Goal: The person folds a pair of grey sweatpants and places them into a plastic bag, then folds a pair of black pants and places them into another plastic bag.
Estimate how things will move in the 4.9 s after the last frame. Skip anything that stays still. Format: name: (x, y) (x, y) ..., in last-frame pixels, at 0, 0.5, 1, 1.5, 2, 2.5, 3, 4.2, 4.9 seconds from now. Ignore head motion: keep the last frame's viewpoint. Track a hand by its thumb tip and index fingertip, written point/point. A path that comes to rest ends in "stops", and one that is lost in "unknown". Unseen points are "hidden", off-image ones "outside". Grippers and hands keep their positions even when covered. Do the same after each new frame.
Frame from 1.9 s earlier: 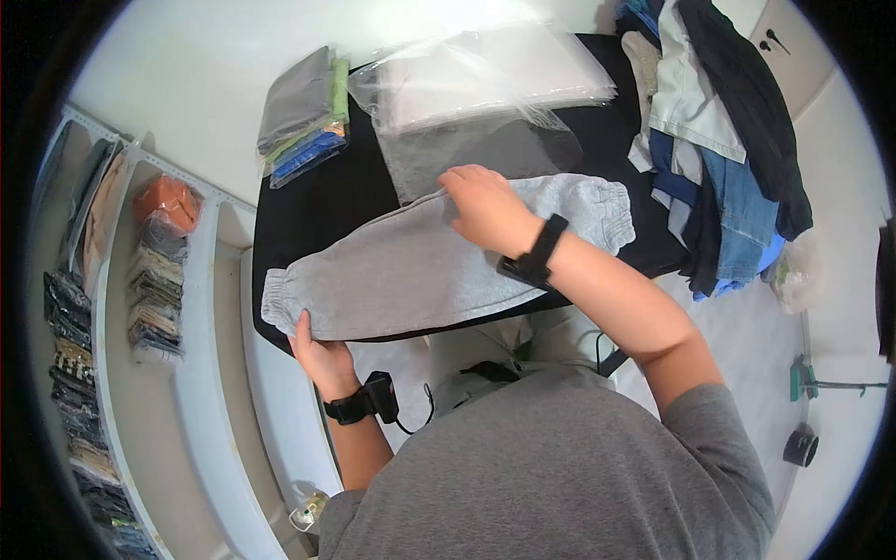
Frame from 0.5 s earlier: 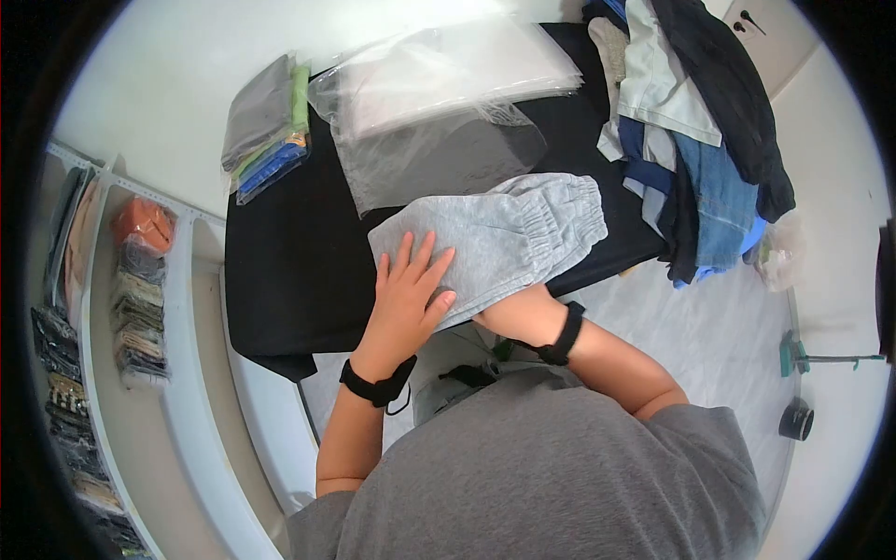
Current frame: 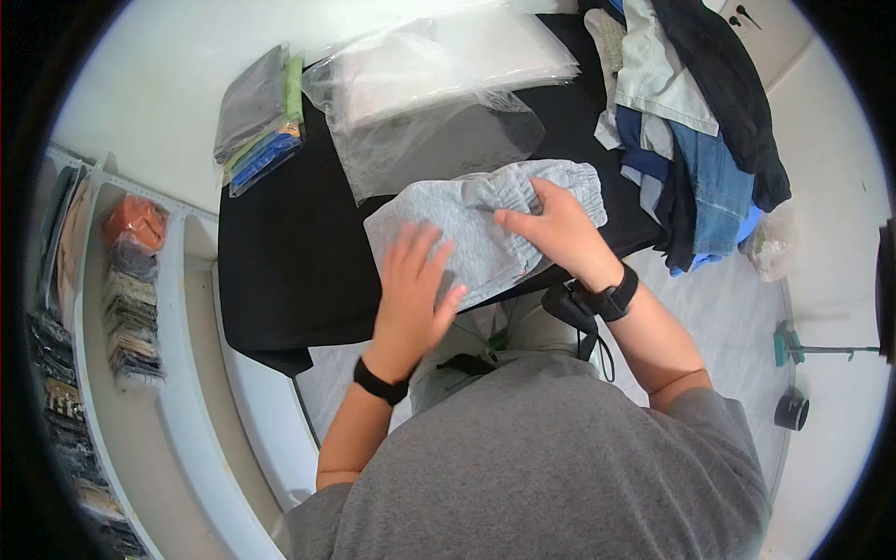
grey sweatpants: (479, 231) (451, 224) (485, 229) (492, 221) (494, 224) (492, 206) (514, 178) (501, 222) (476, 129)
clear plastic bag: (427, 129) (427, 129) (427, 129) (427, 129) (427, 129) (427, 129) (427, 129) (429, 123) (534, 161)
left hand: (455, 291)/(448, 249) (496, 272)/(479, 246) (495, 278)/(485, 249) (480, 294)/(487, 255) (448, 254)/(424, 201) (450, 253)/(408, 218) (530, 254)/(489, 178) (388, 204)/(422, 143) (565, 296)/(624, 257)
right hand: (507, 209)/(517, 189) (480, 179)/(476, 176) (563, 191)/(582, 173) (560, 194)/(592, 159) (558, 197)/(585, 168) (555, 210)/(613, 172) (517, 246)/(588, 178) (548, 188)/(506, 161) (500, 119)/(562, 82)

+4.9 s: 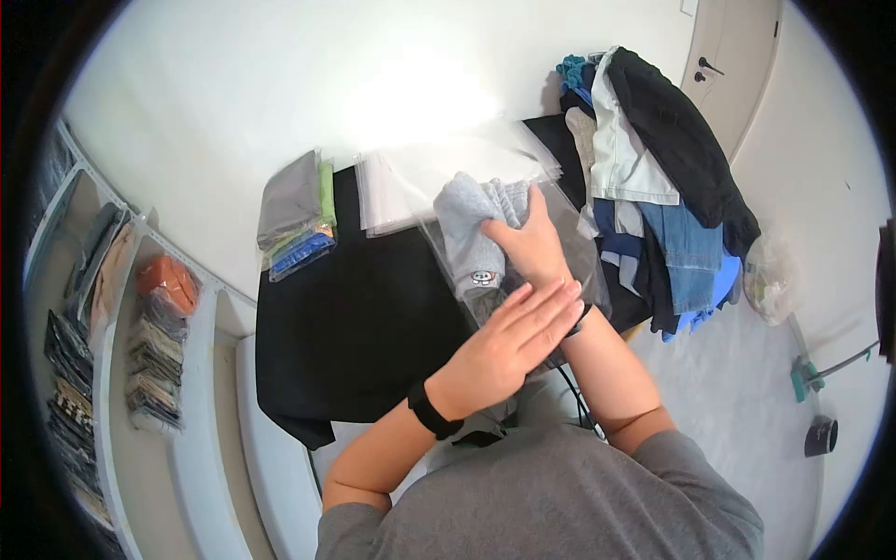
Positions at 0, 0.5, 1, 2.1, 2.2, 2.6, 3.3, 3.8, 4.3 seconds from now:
grey sweatpants: (473, 231) (476, 252) (472, 258) (440, 245) (443, 244) (451, 249) (435, 255) (463, 228) (458, 229)
clear plastic bag: (507, 252) (493, 279) (504, 277) (475, 264) (475, 264) (488, 276) (472, 265) (496, 260) (498, 267)
left hand: (537, 344)/(575, 309) (503, 340)/(531, 307) (501, 348)/(528, 318) (512, 357)/(529, 332) (507, 359)/(524, 333) (515, 370)/(524, 321) (559, 277)/(564, 259) (589, 320)/(595, 288) (477, 307)/(486, 333)
right hand: (488, 223)/(536, 187) (495, 214)/(531, 196) (483, 258)/(489, 224) (456, 286)/(416, 290) (461, 292)/(420, 286) (510, 234)/(512, 244) (466, 223)/(478, 214) (519, 199)/(536, 203) (494, 204)/(502, 207)

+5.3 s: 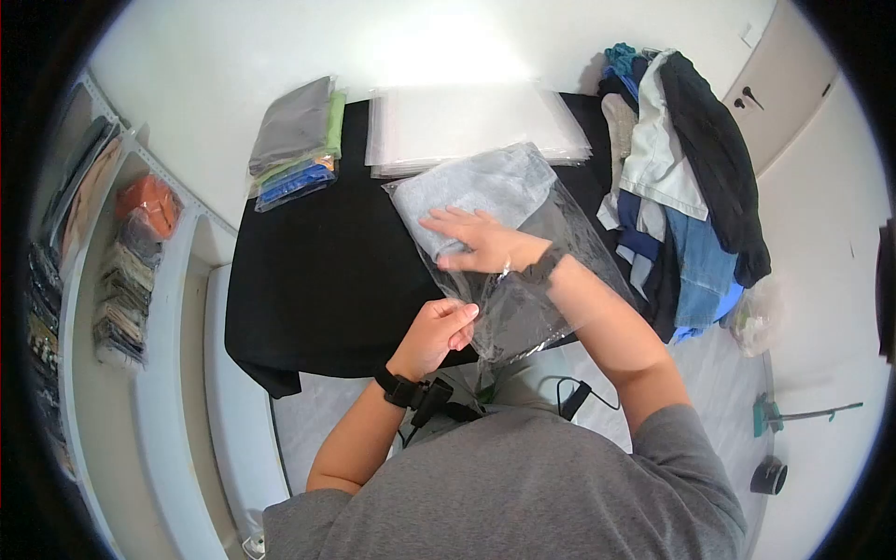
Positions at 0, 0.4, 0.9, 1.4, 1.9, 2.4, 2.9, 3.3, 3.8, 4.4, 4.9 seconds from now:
grey sweatpants: (473, 196) (465, 189) (453, 194) (456, 193) (452, 212) (451, 219) (446, 235) (447, 240) (455, 270) (446, 273) (439, 273)
clear plastic bag: (507, 252) (490, 245) (489, 248) (492, 240) (475, 264) (469, 277) (462, 298) (464, 299) (456, 252) (449, 256) (446, 255)
left hand: (473, 306)/(459, 331) (467, 307)/(451, 332) (421, 286)/(426, 328) (451, 266)/(435, 233) (406, 287)/(409, 247) (390, 280)/(386, 299) (356, 328)/(354, 309) (380, 337)/(389, 323) (349, 295)/(356, 310) (354, 289)/(362, 309) (354, 293)/(357, 298)
right hand: (444, 266)/(425, 223) (416, 257)/(401, 216) (463, 223)/(454, 191) (476, 204)/(485, 169) (506, 336)/(492, 293) (557, 235)/(556, 245) (576, 291)/(571, 256) (557, 297)/(546, 286) (556, 263)/(553, 287) (552, 254)/(555, 278) (473, 282)/(465, 246)

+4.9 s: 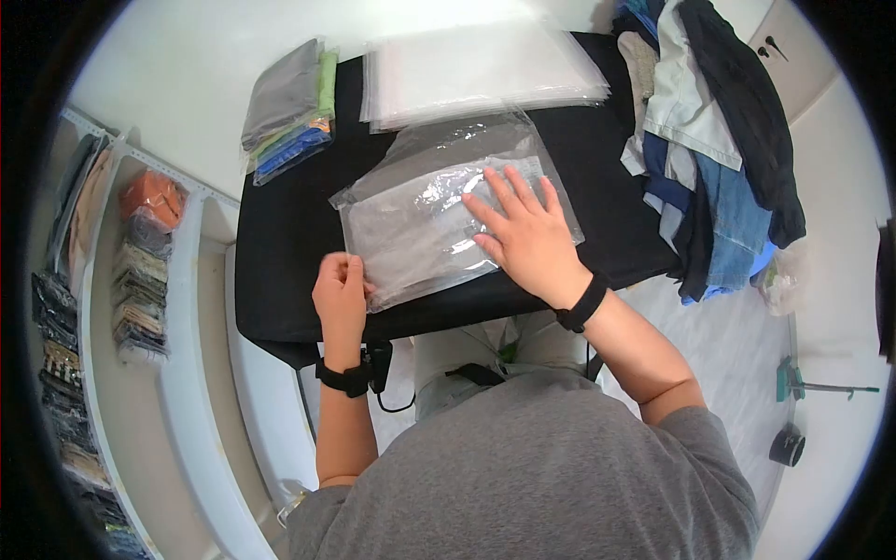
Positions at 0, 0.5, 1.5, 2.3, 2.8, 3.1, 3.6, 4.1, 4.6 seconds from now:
grey sweatpants: (448, 230) (441, 226) (450, 217) (443, 218) (451, 213) (448, 204) (429, 209) (436, 218) (436, 216)
clear plastic bag: (454, 210) (441, 210) (448, 203) (444, 203) (455, 200) (451, 201) (438, 217) (444, 225) (445, 224)
left hand: (357, 259)/(361, 264) (414, 264)/(408, 208) (430, 264)/(431, 205) (419, 261)/(424, 210) (381, 294)/(390, 252) (328, 229)/(334, 235) (300, 185)/(322, 202) (357, 234)/(353, 249) (359, 237)/(351, 253)
right hand: (484, 239)/(472, 199) (484, 230)/(464, 190) (501, 214)/(473, 183) (496, 226)/(474, 195) (594, 224)/(543, 185) (555, 219)/(532, 166) (520, 165)/(522, 172) (516, 195)/(517, 200) (531, 194)/(525, 212)

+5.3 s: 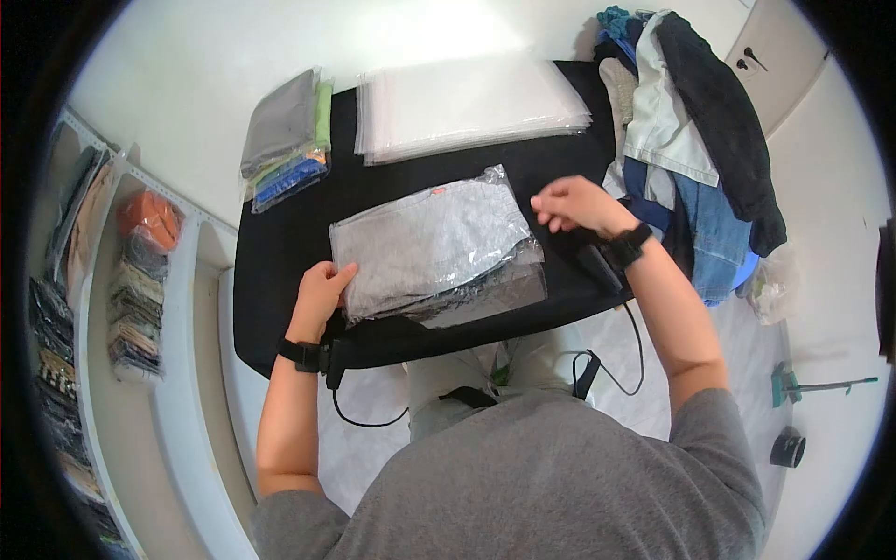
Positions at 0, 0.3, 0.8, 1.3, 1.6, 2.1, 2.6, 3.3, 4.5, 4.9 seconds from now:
grey sweatpants: (430, 246) (430, 246) (431, 245) (430, 241) (431, 241) (429, 243) (425, 248) (421, 255) (234, 82) (267, 113)
clear plastic bag: (438, 255) (438, 254) (440, 253) (439, 250) (440, 251) (438, 252) (435, 259) (430, 266) (245, 78) (273, 111)
left hand: (354, 265)/(347, 283) (355, 266)/(346, 284) (355, 266)/(345, 283) (354, 266)/(346, 282) (354, 266)/(344, 283) (354, 265)/(343, 286) (353, 289)/(351, 280) (319, 278)/(335, 291) (220, 121)/(222, 112) (260, 129)/(271, 125)
right hand: (533, 205)/(537, 215) (497, 172)/(480, 156) (506, 179)/(488, 169) (504, 169)/(500, 163) (508, 163)/(509, 184) (511, 177)/(517, 192) (511, 227)/(512, 245) (523, 240)/(518, 256) (545, 217)/(524, 232) (548, 216)/(526, 227)

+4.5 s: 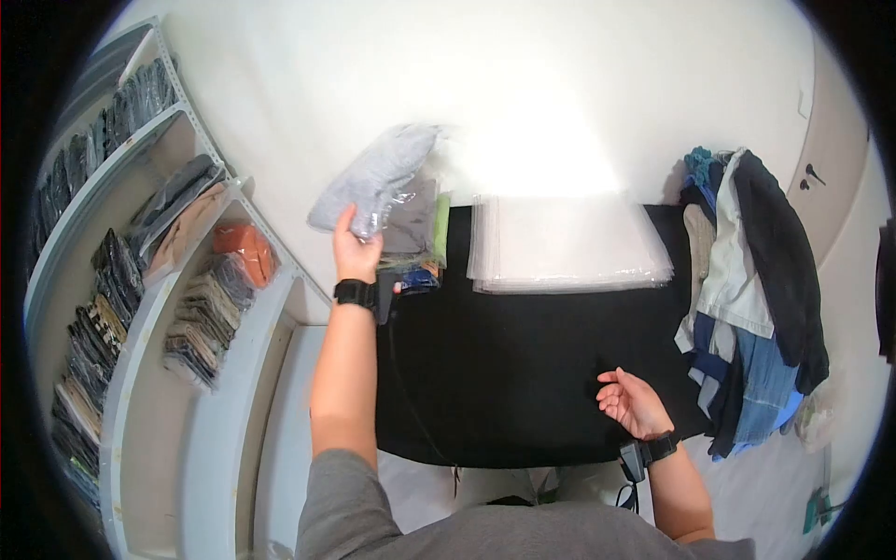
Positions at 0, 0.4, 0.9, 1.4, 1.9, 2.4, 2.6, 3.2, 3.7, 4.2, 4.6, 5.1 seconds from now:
grey sweatpants: (374, 179) (392, 211) (399, 219) (399, 219) (399, 219) (399, 219) (399, 219) (399, 219) hidden hidden hidden hidden
clear plastic bag: (384, 179) (397, 211) (403, 219) (403, 219) (403, 219) (403, 219) (403, 219) (403, 219) hidden hidden hidden hidden
black pants: (785, 263) (785, 263) (785, 263) (788, 259) (803, 295) (673, 395) (653, 395) (624, 374) (608, 327) (612, 338) (639, 342) (611, 334)
left hand: (354, 211)/(357, 202) (383, 224)/(392, 223) (500, 340)/(491, 352) (494, 337)/(489, 348) (494, 337)/(489, 348) (574, 356)/(565, 346) (631, 364)/(634, 334) (594, 319)/(588, 308) (540, 98)/(517, 61) (638, 56)/(580, 1) (709, 101)/(645, 95) (609, 154)/(585, 136)
right hand: (622, 369)/(602, 380) (624, 368)/(605, 376) (633, 360)/(622, 366) (759, 241)/(764, 244) (754, 339)/(750, 294) (604, 501)/(594, 479) (680, 423)/(671, 418) (706, 343)/(700, 335) (840, 224)/(819, 192) (832, 214)/(807, 118) unknown

